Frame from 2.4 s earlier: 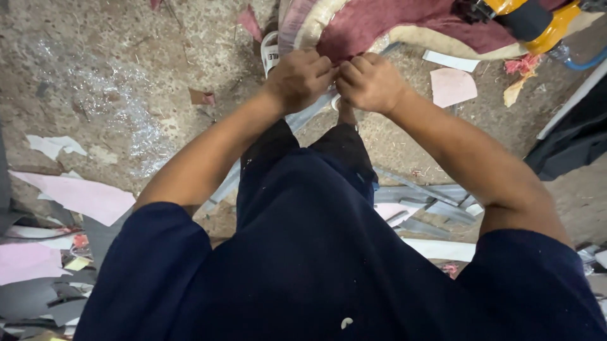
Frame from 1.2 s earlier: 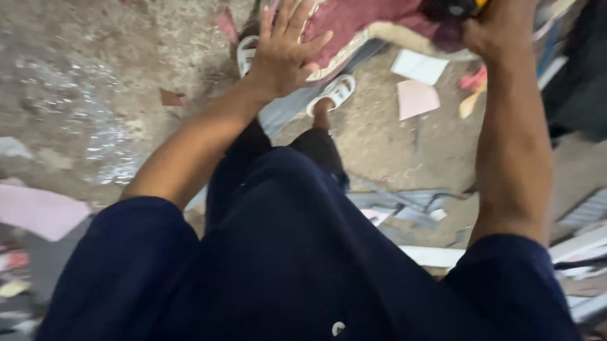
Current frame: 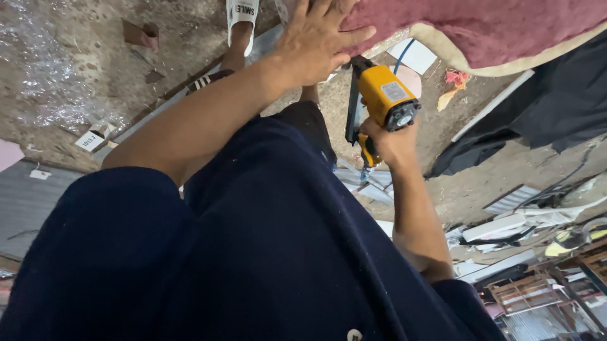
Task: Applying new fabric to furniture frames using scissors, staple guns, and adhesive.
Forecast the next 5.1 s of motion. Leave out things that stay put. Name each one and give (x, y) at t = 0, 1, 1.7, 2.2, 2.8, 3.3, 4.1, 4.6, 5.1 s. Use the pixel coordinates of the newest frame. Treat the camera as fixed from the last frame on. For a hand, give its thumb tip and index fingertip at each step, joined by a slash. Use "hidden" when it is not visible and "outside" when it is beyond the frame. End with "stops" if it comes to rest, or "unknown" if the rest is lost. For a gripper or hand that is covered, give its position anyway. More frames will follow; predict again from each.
yellow pneumatic staple gun: (382, 102) (391, 118) outside outside outside outside outside (493, 10) (479, 17)
left hand: (351, 59)/(374, 30) (358, 60)/(383, 39) (437, 20)/(426, 39) (437, 26)/(424, 22) outside (497, 12)/(484, 18) (465, 11)/(451, 19) (451, 27)/(445, 26) (447, 34)/(440, 31)
right hand: (366, 124)/(373, 101) (375, 128)/(388, 112) (606, 144)/outside outside outside outside outside outside outside

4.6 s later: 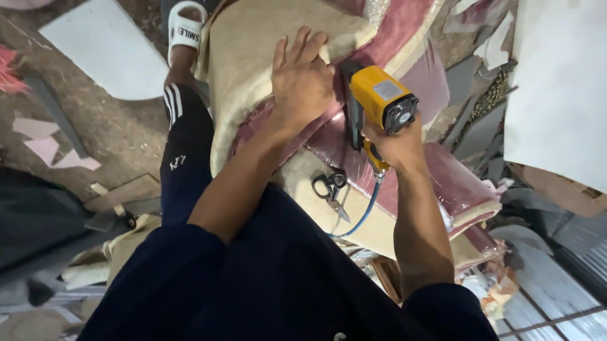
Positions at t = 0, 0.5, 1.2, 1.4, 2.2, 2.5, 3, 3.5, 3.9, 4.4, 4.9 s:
yellow pneumatic staple gun: (378, 104) (375, 96) (364, 106) (356, 103) (344, 110) (334, 105) (327, 116) (311, 117) (311, 124) (298, 120) (289, 130)
left hand: (333, 72)/(324, 68) (331, 68)/(327, 63) (312, 82)/(301, 77) (309, 78)/(302, 74) (293, 88)/(284, 81) (290, 84)/(284, 79) (274, 101)/(266, 91) (272, 95)/(268, 83) (268, 120)/(227, 86) (254, 105)/(224, 84) (233, 113)/(220, 90)
right hand: (365, 126)/(372, 103) (363, 121)/(368, 98) (350, 134)/(355, 111) (344, 130)/(345, 108) (331, 135)/(334, 109) (323, 127)/(322, 106) (318, 149)/(313, 115) (308, 147)/(300, 123) (308, 151)/(306, 134) (300, 149)/(299, 136) (294, 156)/(292, 146)

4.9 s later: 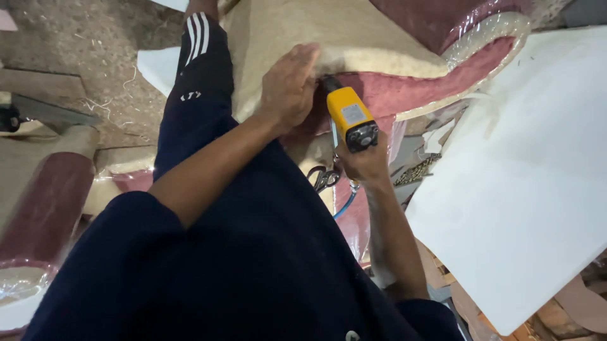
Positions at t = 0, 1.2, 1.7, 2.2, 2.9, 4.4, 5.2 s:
yellow pneumatic staple gun: (348, 117) (202, 277) outside outside outside outside outside
left hand: (311, 75)/(315, 48) (240, 125)/(287, 115) (245, 124)/(270, 106) (248, 159)/(266, 158) (136, 239)/(164, 244) (112, 323)/(114, 326) (2, 286)/(40, 283)
right hand: (340, 141)/(341, 132) (175, 270)/(170, 266) outside outside outside outside outside

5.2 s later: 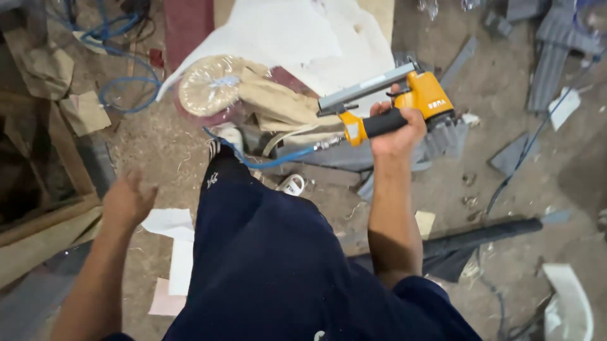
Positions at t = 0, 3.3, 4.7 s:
yellow pneumatic staple gun: (398, 106) outside outside
long thin wooden board: hidden (248, 150) outside
grey foam sheet: hidden (285, 150) outside
left hand: (157, 189)/(141, 169) (126, 255)/(114, 246) outside
right hand: (404, 111)/(401, 90) (310, 203)/(320, 198) outside

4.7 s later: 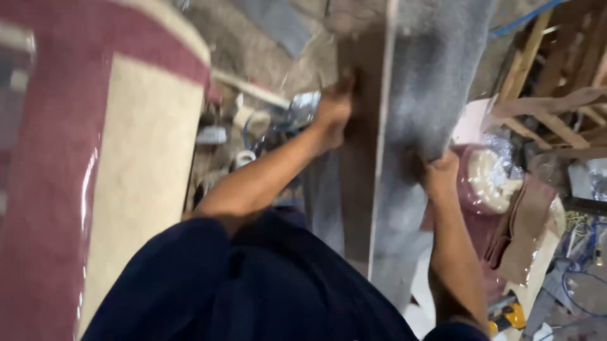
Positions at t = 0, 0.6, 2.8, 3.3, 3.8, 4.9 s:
long thin wooden board: (365, 142) outside outside outside outside hidden
grey foam sheet: (427, 123) outside hidden hidden hidden hidden
left hand: (351, 70)/(358, 73) outside unknown
right hand: (438, 143)/(483, 135) outside outside outside unknown

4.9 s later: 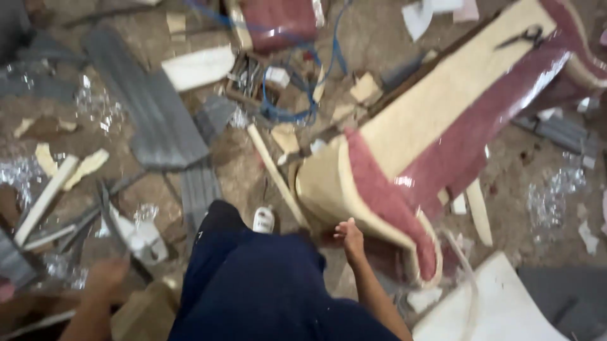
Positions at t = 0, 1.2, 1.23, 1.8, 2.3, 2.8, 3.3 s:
left hand: (130, 272)/(127, 262) outside outside outside outside outside outside
right hand: (353, 218)/(340, 224) outside outside outside outside outside outside

